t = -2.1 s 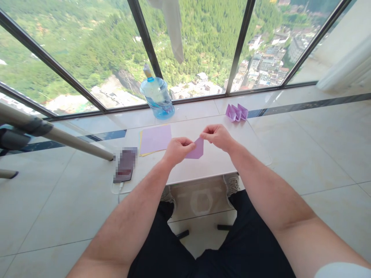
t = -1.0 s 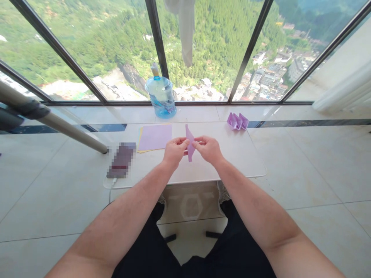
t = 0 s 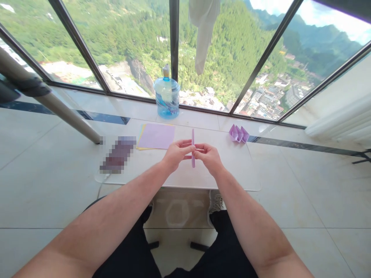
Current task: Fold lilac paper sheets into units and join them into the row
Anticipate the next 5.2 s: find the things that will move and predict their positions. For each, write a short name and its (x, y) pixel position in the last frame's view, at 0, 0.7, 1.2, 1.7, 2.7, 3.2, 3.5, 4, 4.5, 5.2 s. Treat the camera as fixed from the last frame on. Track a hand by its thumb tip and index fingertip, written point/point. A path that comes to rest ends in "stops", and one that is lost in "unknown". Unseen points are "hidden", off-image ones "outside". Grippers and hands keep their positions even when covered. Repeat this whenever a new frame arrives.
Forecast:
folded lilac paper: (193, 148) (197, 149) (197, 152) (193, 151) (192, 149) (193, 153) (195, 154) (195, 156) (196, 152) (196, 153)
left hand: (198, 147)/(193, 142) (196, 150)/(201, 143) (194, 150)/(199, 144) (189, 145)/(193, 141) (195, 142)/(193, 142) (195, 147)/(195, 145) stops
right hand: (191, 151)/(193, 147) (200, 148)/(196, 151) (202, 149)/(197, 138) (202, 153)/(192, 146) (196, 149)/(193, 146) (197, 144)/(198, 145) (197, 145)/(197, 147) stops

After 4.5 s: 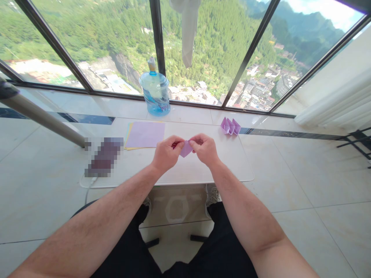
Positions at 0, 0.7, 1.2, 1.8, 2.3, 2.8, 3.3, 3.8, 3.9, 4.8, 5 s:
left hand: (183, 143)/(185, 144) (185, 143)/(186, 143) (184, 142)/(184, 142) (181, 139)/(181, 138) (181, 139)/(181, 139) (182, 141)/(181, 140) (181, 140)/(180, 141) (175, 139)/(176, 139) (177, 139)/(177, 141) (180, 140)/(180, 137) (180, 142)/(179, 142)
right hand: (190, 141)/(190, 142) (189, 143)/(190, 144) (188, 141)/(189, 141) (186, 141)/(185, 139) (186, 142)/(182, 140) (186, 142)/(182, 141) (185, 145)/(184, 142) (183, 145)/(185, 148) (183, 144)/(185, 148) (189, 140)/(191, 135) (188, 140)/(190, 135)

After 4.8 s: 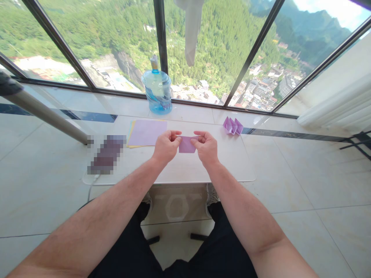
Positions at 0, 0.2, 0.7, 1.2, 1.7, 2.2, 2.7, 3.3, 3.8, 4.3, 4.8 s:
folded lilac paper: (187, 144) (188, 145) (193, 147) (182, 132) (185, 133) (190, 133) (190, 134) (181, 131) (184, 133) (190, 136) (185, 138)
left hand: (183, 138)/(182, 135) (183, 141)/(182, 141) (185, 148)/(185, 150) (180, 142)/(178, 142) (188, 141)/(184, 142) (192, 142)/(187, 146) (191, 142)/(188, 147) (185, 137)/(180, 141) (188, 139)/(183, 143) (193, 144)/(188, 147) (191, 140)/(190, 136)
right hand: (191, 139)/(194, 133) (190, 139)/(193, 134) (193, 137)/(193, 141) (189, 141)/(192, 128) (184, 141)/(188, 139) (187, 137)/(190, 139) (188, 136)/(191, 141) (192, 132)/(191, 135) (196, 131)/(193, 137) (192, 135)/(194, 141) (189, 138)/(191, 143)

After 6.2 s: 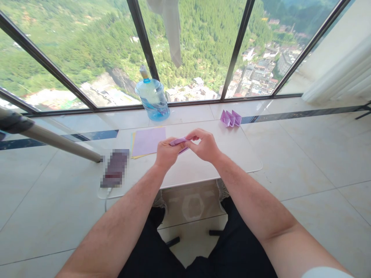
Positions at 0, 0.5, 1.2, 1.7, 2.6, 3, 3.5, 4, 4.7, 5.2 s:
left hand: (189, 143)/(186, 142) (191, 143)/(187, 144) (192, 143)/(183, 145) (193, 145)/(183, 144) (188, 143)/(179, 141) (184, 140)/(176, 140) (176, 138)/(173, 130) (172, 139)/(172, 135) (175, 137)/(174, 137) (174, 135)/(174, 138)
right hand: (187, 143)/(186, 141) (189, 142)/(186, 142) (186, 140)/(186, 140) (184, 139)/(185, 141) (186, 139)/(188, 143) (185, 139)/(188, 143) (191, 137)/(190, 134) (190, 143)/(190, 138) (192, 137)/(191, 136) (192, 135)/(192, 134)

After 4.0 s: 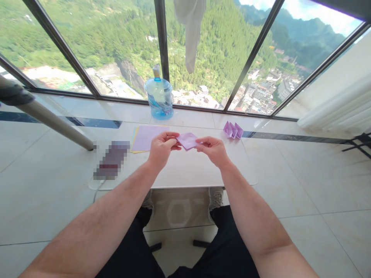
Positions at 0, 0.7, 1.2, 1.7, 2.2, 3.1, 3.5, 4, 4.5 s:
folded lilac paper: (187, 141) (190, 142) (190, 140) (192, 142) (192, 141) (191, 143) stops
left hand: (178, 140)/(179, 136) (182, 139)/(180, 139) (182, 136)/(180, 140) (187, 146)/(187, 139) (186, 144)/(183, 138) (183, 143)/(179, 139) (185, 145)/(181, 141) (189, 149)/(189, 144) (189, 146)/(187, 141)
right hand: (195, 147)/(196, 142) (199, 142)/(197, 141) (199, 140)/(198, 139) (200, 143)/(199, 140) (201, 142)/(200, 139) (200, 145)/(200, 142) stops

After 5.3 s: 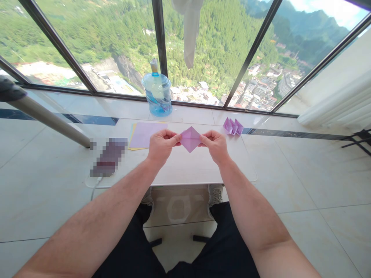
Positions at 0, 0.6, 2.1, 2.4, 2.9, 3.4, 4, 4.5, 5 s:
folded lilac paper: (190, 139) (188, 139) (185, 143) (185, 142) (183, 142) (186, 143) (185, 142) (188, 141) (188, 143)
left hand: (184, 135)/(178, 137) (182, 134)/(174, 134) (189, 141)/(186, 142) (189, 139)/(186, 141) (188, 139)/(184, 141) (190, 140)/(187, 143) (187, 140)/(186, 140) (186, 136)/(186, 139) (189, 142)/(188, 143)
right hand: (199, 136)/(201, 139) (197, 136)/(200, 137) (192, 140)/(192, 136) (192, 140)/(192, 137) (192, 140)/(193, 142) (188, 143)/(191, 146) (189, 142)/(191, 143) (193, 139)/(196, 143) (193, 140)/(196, 145)

